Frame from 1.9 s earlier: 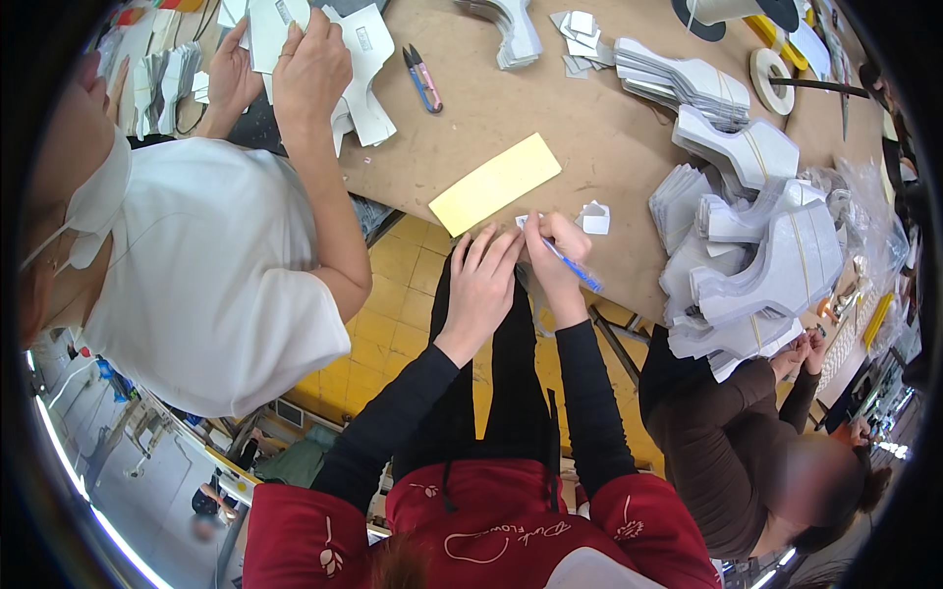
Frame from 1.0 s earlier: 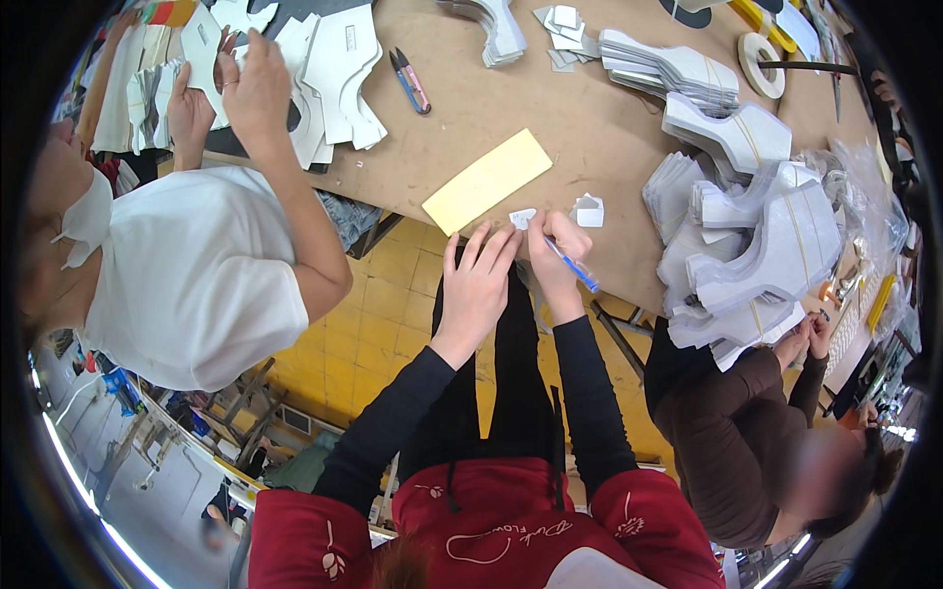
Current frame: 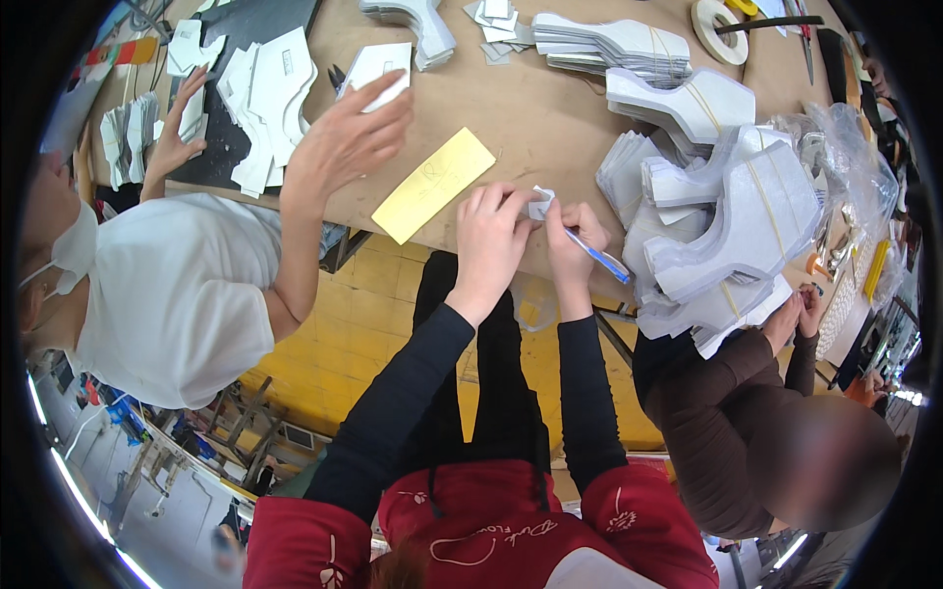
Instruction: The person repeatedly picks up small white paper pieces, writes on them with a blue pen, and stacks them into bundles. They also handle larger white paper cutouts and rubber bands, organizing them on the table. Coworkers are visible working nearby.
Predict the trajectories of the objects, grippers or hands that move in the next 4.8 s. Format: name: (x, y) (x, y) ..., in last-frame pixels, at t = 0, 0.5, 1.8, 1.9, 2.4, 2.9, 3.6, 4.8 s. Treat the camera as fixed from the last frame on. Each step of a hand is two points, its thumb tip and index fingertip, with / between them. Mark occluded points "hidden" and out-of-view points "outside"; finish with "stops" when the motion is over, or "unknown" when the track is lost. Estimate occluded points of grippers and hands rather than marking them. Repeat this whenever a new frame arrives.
blue ballpoint pen: (594, 253) (582, 253) (593, 257) (590, 255) (599, 262) (600, 261) (580, 267) (573, 264)
small white paper piece: (538, 206) (536, 204) (538, 207) (538, 207) (477, 218) hidden hidden hidden
small white paper piece: hidden hidden hidden hidden (536, 201) (537, 201) (523, 232) (523, 230)
left hand: (529, 220)/(532, 198) (524, 219)/(528, 201) (531, 222)/(528, 202) (531, 222)/(528, 202) (465, 218)/(451, 195) (529, 215)/(521, 203) (515, 245)/(515, 224) (515, 239)/(516, 222)
right hand: (550, 200)/(562, 227) (540, 200)/(552, 225) (563, 203)/(573, 233) (560, 203)/(572, 232) (569, 210)/(580, 241) (571, 210)/(582, 239) (535, 219)/(550, 245) (536, 219)/(548, 242)

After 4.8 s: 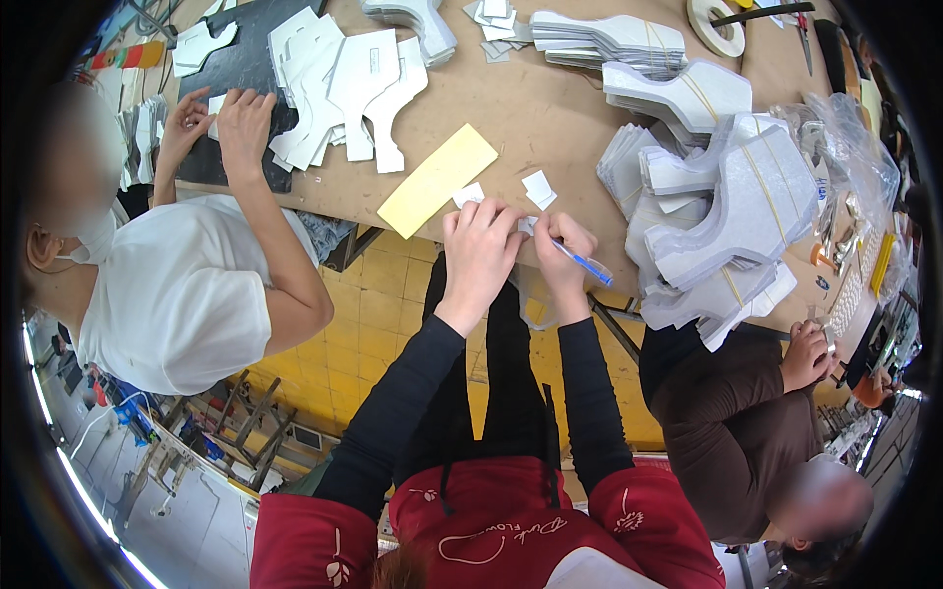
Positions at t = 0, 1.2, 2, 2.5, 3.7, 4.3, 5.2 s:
blue ballpoint pen: (578, 258) (596, 265) (600, 262) (599, 262) (569, 263) (575, 269) (580, 268)
small white paper piece: (528, 225) (533, 230) (514, 223) (482, 209) hidden hidden hidden
left hand: (520, 233)/(520, 216) (523, 240)/(521, 226) (498, 228)/(496, 218) (468, 212)/(462, 201) (512, 225)/(516, 215) stops
right hand: (540, 213)/(552, 237) (559, 218)/(573, 248) (571, 212)/(580, 239) (568, 212)/(578, 238) (536, 211)/(546, 238) (546, 214)/(553, 242) (556, 218)/(562, 247)

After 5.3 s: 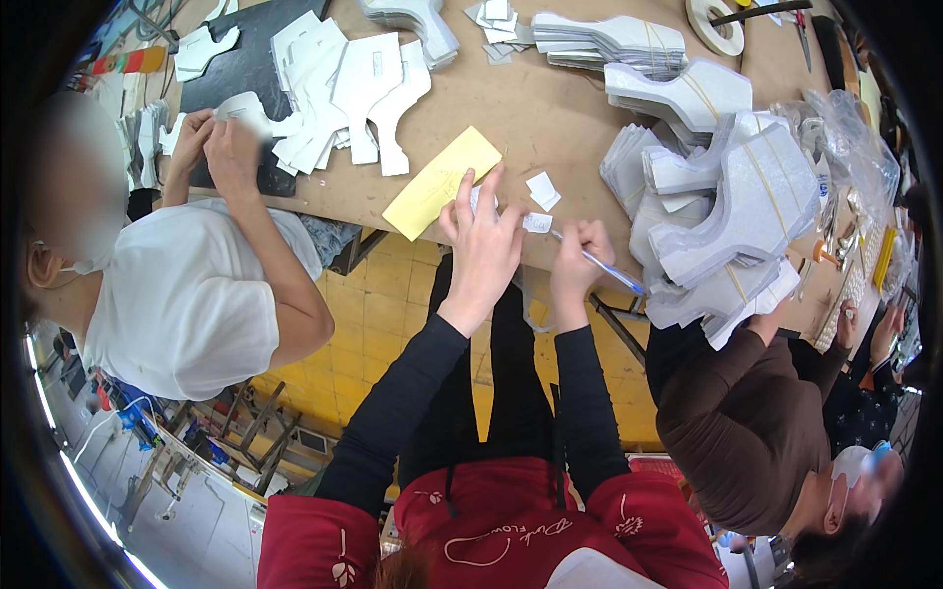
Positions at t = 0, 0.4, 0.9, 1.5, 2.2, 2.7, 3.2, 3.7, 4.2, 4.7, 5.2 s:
blue ballpoint pen: (598, 264) (604, 268) (604, 268) (601, 272) (573, 263) (575, 263) (592, 267) (590, 268) (605, 262) (598, 225) (594, 218)
small white paper piece: (538, 222) (498, 210) hidden hidden hidden hidden hidden hidden hidden hidden hidden
small white paper piece: (542, 188) (542, 188) (545, 195) (537, 232) (528, 235) (530, 233) (534, 233) (534, 233) (531, 234) hidden hidden
left hand: (515, 232)/(520, 216) (482, 226)/(479, 213) (522, 193)/(541, 174) (530, 237)/(527, 226) (518, 249)/(516, 229) (517, 249)/(518, 231) (520, 250)/(518, 232) (521, 251)/(519, 232) (512, 250)/(513, 231) (531, 207)/(537, 179) (528, 202)/(540, 177)
right hand: (570, 218)/(579, 249) (574, 219)/(585, 250) (571, 219)/(581, 248) (571, 220)/(582, 250) (533, 222)/(549, 246) (539, 221)/(552, 244) (551, 224)/(565, 247) (552, 224)/(568, 250) (565, 219)/(581, 248) (558, 176)/(572, 203) (555, 171)/(568, 199)

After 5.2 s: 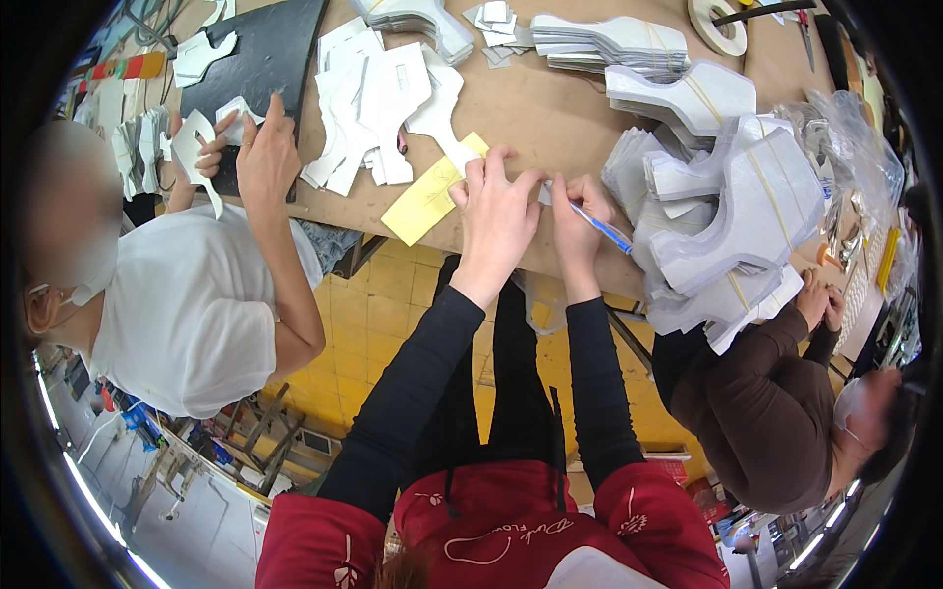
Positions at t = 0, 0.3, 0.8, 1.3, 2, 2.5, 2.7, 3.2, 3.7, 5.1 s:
blue ballpoint pen: (595, 224) (595, 226) (597, 228) (600, 232) (606, 232) (585, 263) (585, 246) (554, 169) (567, 183) (567, 183)
small white paper piece: (545, 193) (547, 193) (548, 193) (551, 193) (551, 192) (537, 215) (490, 281) (434, 299) (486, 300) (751, 174)
left hand: (529, 206)/(541, 180) (530, 207)/(541, 183) (531, 205)/(542, 181) (529, 206)/(541, 182) (530, 206)/(541, 183) (520, 236)/(519, 210) (476, 303)/(470, 280) (412, 329)/(403, 306) (467, 343)/(471, 308) (730, 179)/(740, 168)
right hand: (556, 175)/(570, 203) (557, 177)/(571, 205) (563, 177)/(572, 206) (567, 184)/(579, 213) (573, 189)/(584, 215) (573, 266)/(571, 258) (573, 241)/(570, 232) (540, 167)/(554, 152) (494, 312)/(484, 297) (777, 193)/(780, 198)

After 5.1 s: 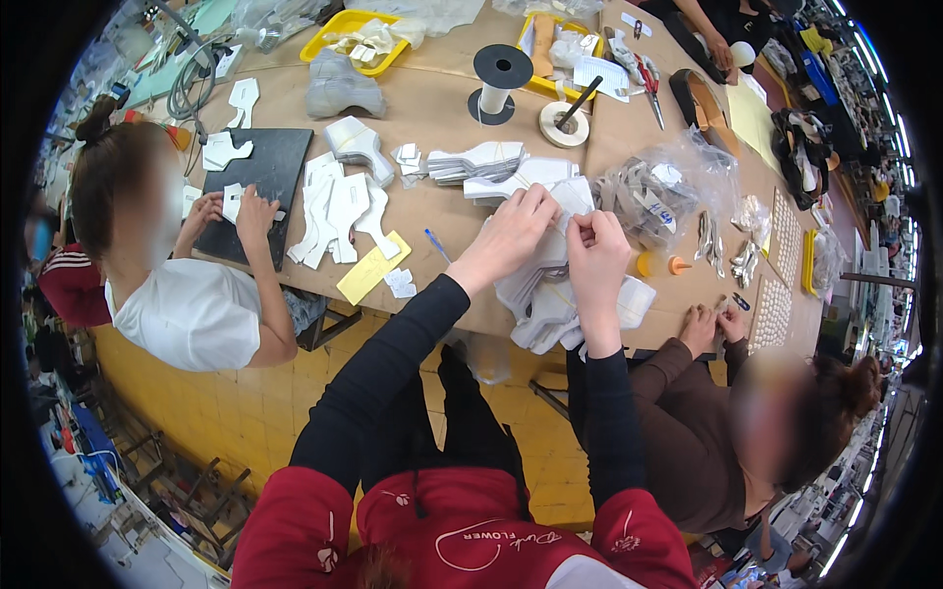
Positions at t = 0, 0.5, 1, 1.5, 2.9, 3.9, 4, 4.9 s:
small white paper piece: (564, 221) (461, 295) stops
rubber-banded bundle of white cutouts: (572, 206) (557, 228) (532, 264) (522, 281) (452, 298) stops
rubber-banded bundle of white cutouts: (554, 306) (554, 306) (554, 306) (554, 306) (554, 306) (568, 280) stops
left hand: (545, 227)/(548, 218) (531, 250)/(521, 229) (510, 305)/(493, 265) (506, 314)/(517, 266) (409, 299)/(404, 279) (545, 299)/(551, 291) (542, 298)/(551, 291) (538, 292)/(537, 275)
right hand: (574, 223)/(578, 226) (586, 233)/(597, 229) (531, 282)/(568, 254) (565, 301)/(558, 276) (477, 341)/(470, 325) (582, 299)/(584, 295) (581, 299)/(583, 296) (558, 315)/(591, 301)

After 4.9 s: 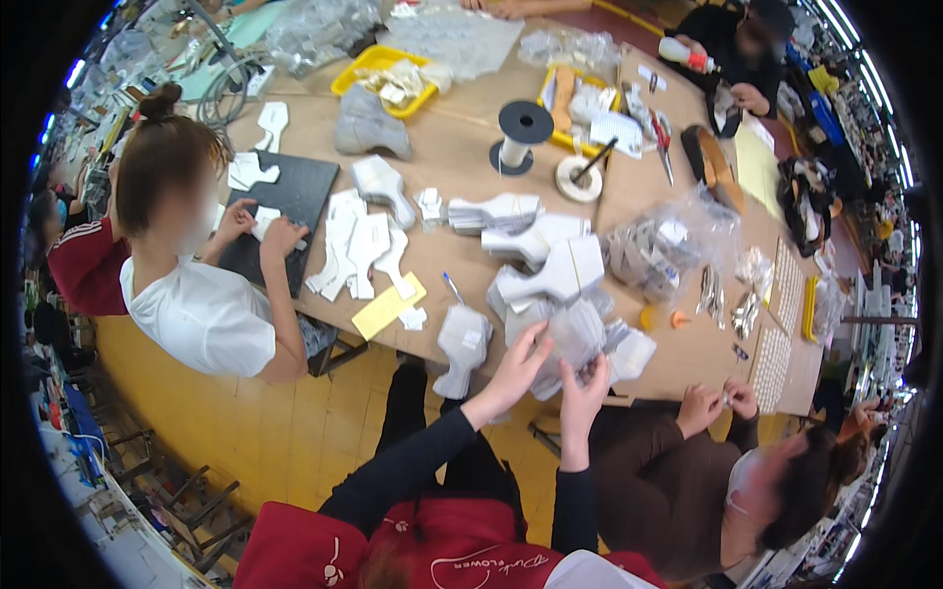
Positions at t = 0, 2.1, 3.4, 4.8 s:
rubber-banded bundle of white cutouts: (576, 333) (507, 474) hidden hidden
left hand: (545, 340)/(545, 325) (481, 396)/(477, 383) (415, 391)/(425, 384) (418, 410)/(421, 404)
right hand: (562, 363)/(594, 350) (513, 470)/(499, 460) (454, 354)/(458, 357) (413, 322)/(425, 304)

